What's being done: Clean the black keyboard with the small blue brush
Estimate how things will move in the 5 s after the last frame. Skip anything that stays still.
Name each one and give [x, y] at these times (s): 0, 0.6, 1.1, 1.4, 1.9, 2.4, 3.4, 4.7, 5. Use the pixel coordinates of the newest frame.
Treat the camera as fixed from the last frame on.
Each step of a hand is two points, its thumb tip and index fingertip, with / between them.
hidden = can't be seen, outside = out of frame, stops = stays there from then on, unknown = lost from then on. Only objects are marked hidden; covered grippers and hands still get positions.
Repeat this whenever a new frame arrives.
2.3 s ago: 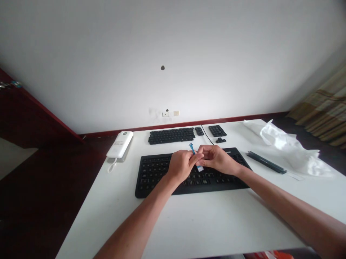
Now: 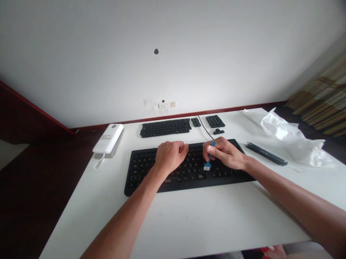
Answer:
small blue brush: [210, 156] [209, 158] [209, 157] [208, 158] [208, 156] [212, 148] [217, 158] [218, 168] [218, 170]
right hand: [205, 148]/[208, 162] [202, 151]/[206, 163] [202, 151]/[206, 164] [201, 152]/[205, 164] [201, 152]/[204, 162] [208, 139]/[208, 155] [210, 141]/[225, 159] [209, 157]/[227, 176] [209, 158]/[227, 178]

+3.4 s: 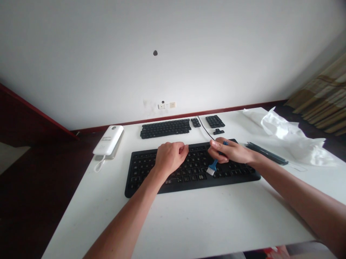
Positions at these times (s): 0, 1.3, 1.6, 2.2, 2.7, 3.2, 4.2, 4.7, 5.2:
small blue brush: [217, 158] [218, 169] [218, 171] [213, 173] [209, 175] [197, 177] [199, 166] [198, 163] [203, 175]
right hand: [210, 142]/[225, 160] [208, 158]/[227, 176] [208, 158]/[227, 178] [208, 161]/[219, 183] [206, 166]/[215, 189] [203, 178]/[199, 193] [203, 165]/[201, 181] [200, 161]/[193, 173] [202, 168]/[199, 186]

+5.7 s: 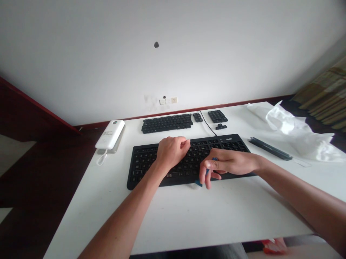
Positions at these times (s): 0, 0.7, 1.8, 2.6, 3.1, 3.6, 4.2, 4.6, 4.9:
small blue brush: [207, 173] [213, 166] [214, 163] [211, 140] [208, 152] [214, 159] [210, 156] [205, 157] [202, 159]
right hand: [204, 165]/[200, 184] [208, 152]/[210, 177] [210, 149]/[214, 173] [213, 132]/[205, 148] [209, 141]/[206, 153] [208, 148]/[214, 162] [208, 146]/[208, 160] [207, 147]/[203, 160] [206, 152]/[199, 163]

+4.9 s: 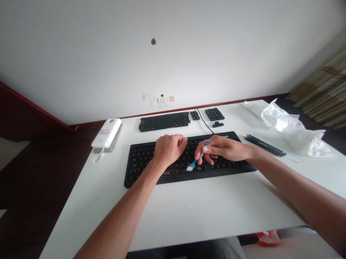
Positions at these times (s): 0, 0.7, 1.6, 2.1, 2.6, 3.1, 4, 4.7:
small blue brush: [198, 156] [198, 156] [208, 147] [210, 146] [215, 140] [215, 136] [217, 135] [214, 139]
left hand: [186, 138]/[179, 148] [185, 138]/[180, 149] [185, 138]/[179, 148] [186, 138]/[179, 148] [186, 138]/[178, 149] [205, 149]/[194, 163] [210, 159]/[200, 166] [194, 140]/[182, 152]
right hand: [203, 149]/[196, 160] [203, 151]/[196, 162] [206, 135]/[209, 149] [205, 136]/[209, 151] [211, 122]/[214, 139] [214, 117]/[213, 135] [217, 118]/[214, 135] [210, 128]/[210, 142]

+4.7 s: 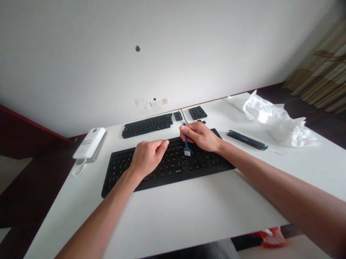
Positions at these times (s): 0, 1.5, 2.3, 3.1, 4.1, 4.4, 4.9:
small blue brush: [186, 140] [191, 135] [189, 135] [182, 123] [183, 130] [183, 129] [179, 135]
right hand: [178, 129]/[185, 143] [183, 120]/[192, 135] [183, 121]/[189, 137] [186, 118]/[181, 124] [183, 123]/[184, 132] [182, 122]/[182, 132] [177, 129]/[178, 139]

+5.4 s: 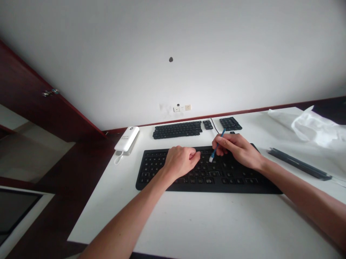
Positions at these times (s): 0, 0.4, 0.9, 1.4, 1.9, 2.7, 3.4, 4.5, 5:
small blue brush: [217, 147] [217, 148] [225, 139] [226, 151] [221, 149] [229, 149] [226, 135] hidden [267, 159]
left hand: [199, 152]/[189, 163] [199, 152]/[189, 163] [199, 152]/[188, 161] [199, 152]/[188, 162] [199, 152]/[188, 161] [199, 152]/[188, 162] [198, 152]/[189, 162] [197, 156]/[194, 148] [195, 154]/[193, 149]
right hand: [215, 138]/[214, 150] [212, 142]/[215, 152] [224, 129]/[224, 145] [224, 134]/[224, 155] [216, 139]/[221, 154] [222, 131]/[226, 154] [224, 126]/[221, 139] unknown

